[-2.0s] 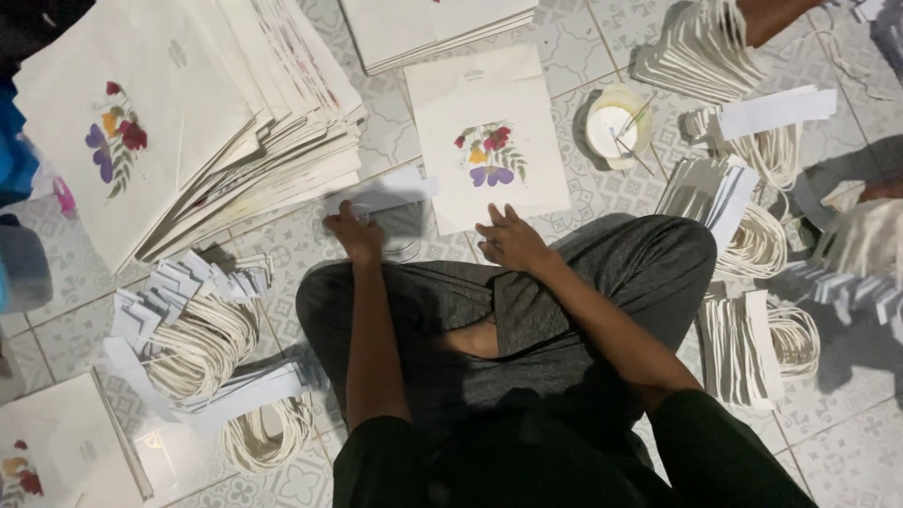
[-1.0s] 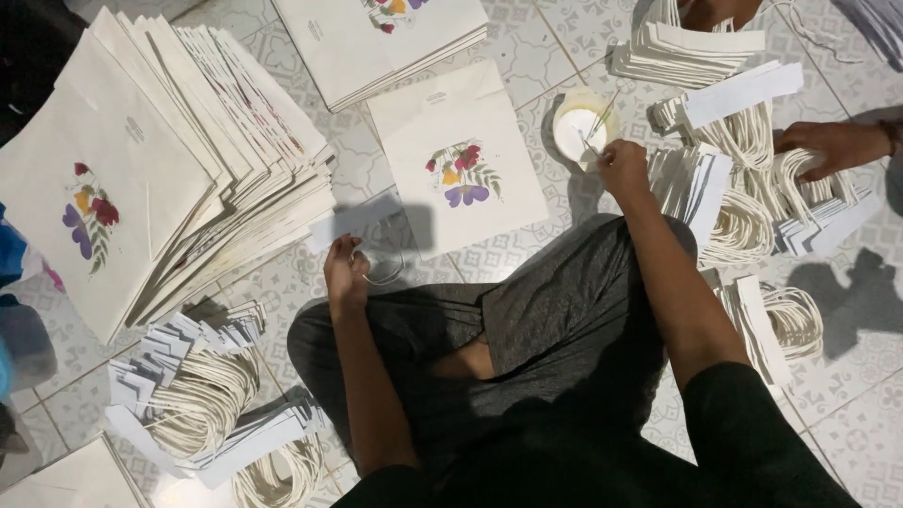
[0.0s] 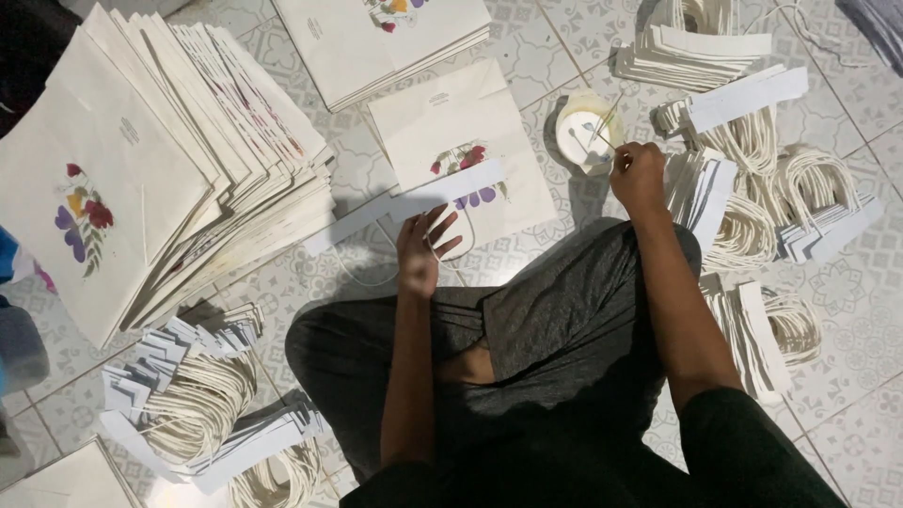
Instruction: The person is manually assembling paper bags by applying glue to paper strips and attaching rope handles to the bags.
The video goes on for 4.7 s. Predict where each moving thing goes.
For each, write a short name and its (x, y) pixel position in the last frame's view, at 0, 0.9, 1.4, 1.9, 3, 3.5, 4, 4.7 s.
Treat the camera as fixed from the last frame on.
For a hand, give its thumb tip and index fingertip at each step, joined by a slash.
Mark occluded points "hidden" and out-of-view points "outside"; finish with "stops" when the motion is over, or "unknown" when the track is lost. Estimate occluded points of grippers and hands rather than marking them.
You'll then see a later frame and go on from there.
rope handle with paper strip: (449, 192) (451, 193) (453, 195) (455, 195) (469, 203) stops
thin glue brush: (602, 138) (592, 146) (588, 156) (597, 156) (447, 223) stops
left hand: (419, 217)/(426, 219) (435, 215)/(440, 216) (438, 217)/(441, 219) (439, 219)/(442, 217) (446, 228)/(453, 230) stops
right hand: (621, 160)/(618, 155) (609, 159)/(607, 153) (605, 163)/(600, 157) (617, 164)/(612, 160) (495, 214)/(493, 216) (485, 220)/(485, 219) stops

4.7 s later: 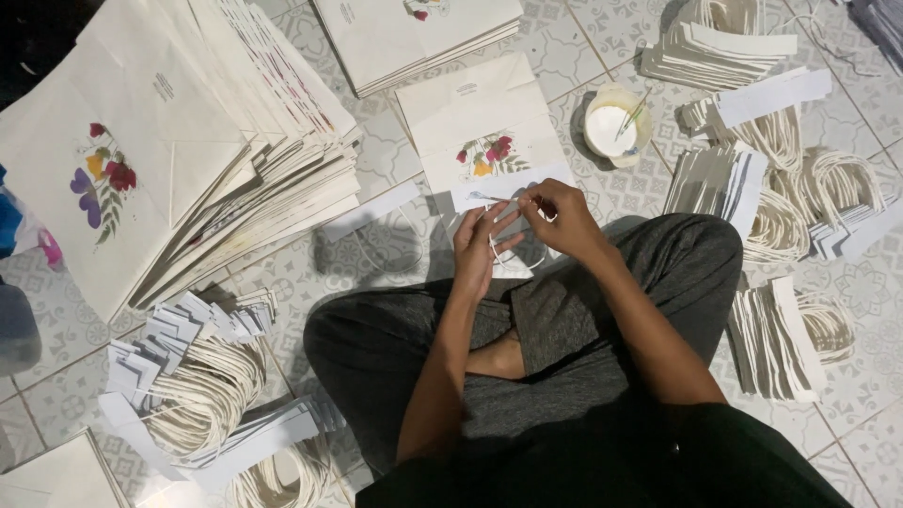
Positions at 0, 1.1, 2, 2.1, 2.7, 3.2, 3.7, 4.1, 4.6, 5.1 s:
thin glue brush: (498, 199) (535, 187) (535, 187) (523, 189) (546, 178) (566, 177) (563, 175) (545, 186) (493, 197) (534, 186)
right hand: (526, 203)/(523, 204) (562, 194)/(563, 194) (559, 194)/(558, 194) (548, 197)/(547, 197) (567, 187)/(566, 188) (583, 187)/(582, 184) (578, 187)/(578, 185) (558, 196)/(557, 192) (512, 208)/(513, 203) (552, 198)/(551, 194)

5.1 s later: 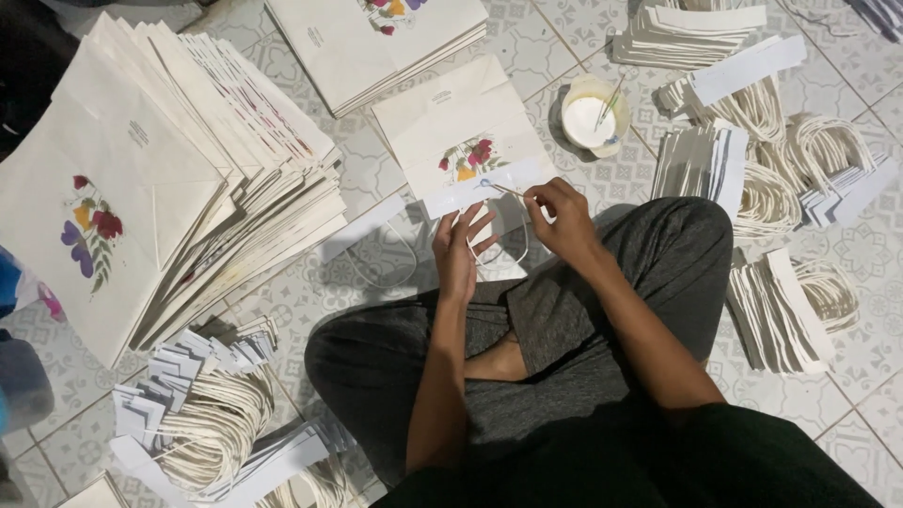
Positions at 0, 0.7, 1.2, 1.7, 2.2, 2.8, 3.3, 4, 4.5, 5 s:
rope handle with paper strip: (481, 190) (478, 188) (479, 191) (475, 191) (475, 189) (468, 186) (463, 181) (513, 147) (538, 137) (577, 131)
thin glue brush: (506, 190) (521, 185) (521, 187) (524, 184) (516, 189) (623, 108) (605, 135) stops
left hand: (464, 214)/(471, 214) (461, 214)/(469, 215) (460, 214)/(469, 216) (458, 214)/(467, 215) (457, 215)/(468, 212) (450, 213)/(457, 211) (446, 209)/(452, 202) (479, 236)/(465, 204) (462, 237)/(466, 228) (453, 202)/(454, 198)
right hand: (528, 200)/(527, 196) (541, 194)/(538, 192) (537, 197)/(535, 195) (538, 194)/(536, 190) (528, 200)/(527, 196) (638, 126)/(633, 117) (539, 184)/(531, 187) (545, 156)/(536, 150) (574, 143)/(564, 140) (607, 143)/(596, 143)

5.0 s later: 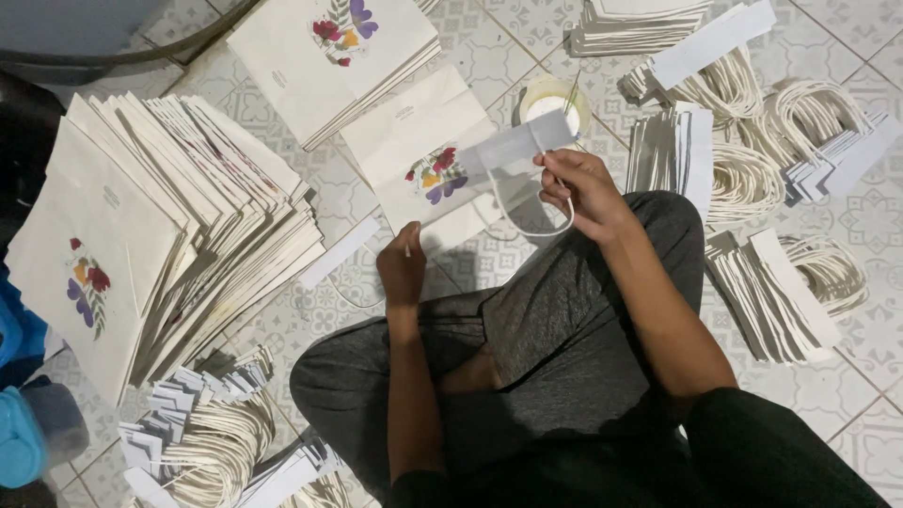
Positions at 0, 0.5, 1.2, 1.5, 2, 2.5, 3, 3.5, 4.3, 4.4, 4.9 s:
rope handle with paper strip: (518, 150) (457, 252) (461, 234) (454, 230) (457, 233) (465, 234) (472, 233) (474, 236) stops
left hand: (417, 229)/(420, 224) (397, 225)/(400, 221) (403, 223)/(404, 219) (404, 224)/(406, 220) (412, 231)/(415, 231) (422, 238)/(426, 241) (428, 238)/(432, 243) (435, 241)/(437, 246) stops
right hand: (548, 157)/(539, 158) (466, 291)/(464, 288) (456, 254)/(457, 259) (446, 251)/(448, 252) (514, 235)/(515, 233) (512, 233)/(517, 228) (519, 232)/(522, 232) (522, 234)/(526, 238) (519, 233)/(523, 232) stops

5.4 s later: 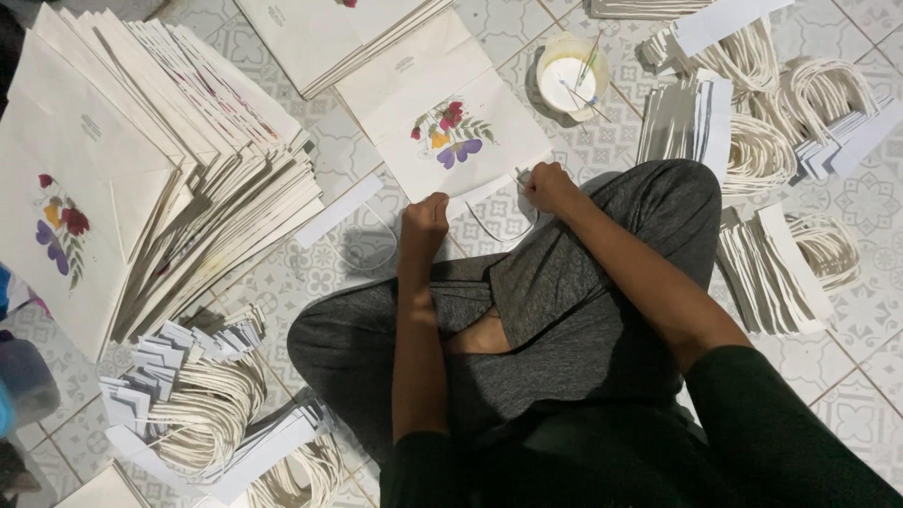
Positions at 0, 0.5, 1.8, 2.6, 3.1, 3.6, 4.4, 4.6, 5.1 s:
white paper bag with flower print: (444, 114) (443, 114) (429, 121) (427, 118) stops
rope handle with paper strip: (485, 195) (485, 194) (476, 232) stops
left hand: (447, 195)/(447, 202) (446, 196)/(446, 200) (451, 225)/(451, 206) stops
right hand: (528, 191)/(532, 195) (528, 192)/(532, 195) (469, 205)/(457, 185) (499, 179)/(505, 154) (469, 208)/(461, 182) (465, 210)/(454, 188) (501, 186)/(501, 164) (498, 181)/(498, 163) (494, 183)/(489, 161)

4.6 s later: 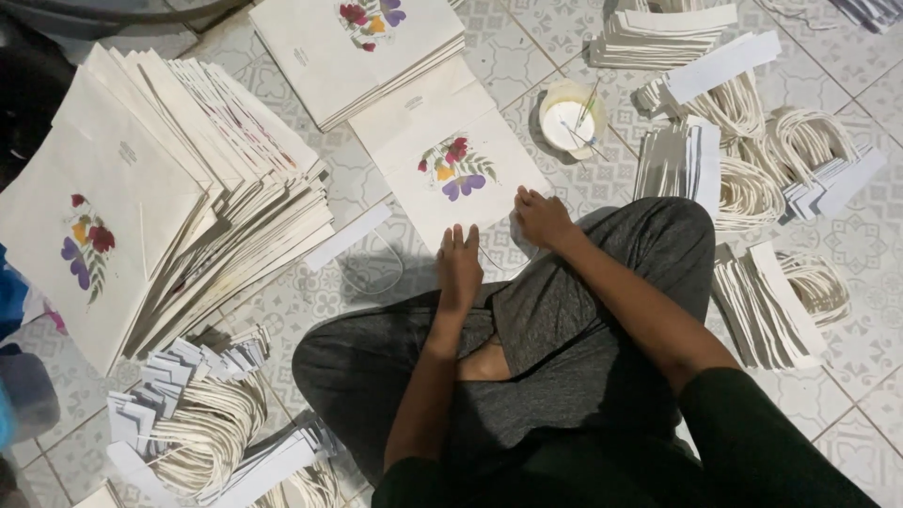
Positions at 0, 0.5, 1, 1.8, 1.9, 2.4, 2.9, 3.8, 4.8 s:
rope handle with paper strip: (348, 240) (348, 240) (348, 240) (341, 237) (351, 224) (427, 178) (470, 174) (484, 167) (482, 170)
thin glue brush: (584, 143) (584, 143) (584, 143) (584, 143) (584, 143) (584, 143) (596, 131) (599, 115) (599, 116)
left hand: (471, 252)/(473, 226) (475, 252)/(476, 227) (488, 251)/(488, 222) (357, 263)/(343, 268) (357, 262)/(351, 275) (409, 200)/(415, 198) (444, 207)/(444, 207) (444, 198)/(455, 206) (452, 199)/(451, 198)
right hand: (516, 214)/(517, 197) (513, 215)/(509, 195) (493, 250)/(485, 218) (397, 246)/(405, 248) (406, 239)/(413, 241) (488, 204)/(493, 208) (603, 148)/(611, 135) (615, 138)/(612, 131) (617, 130)/(617, 132)

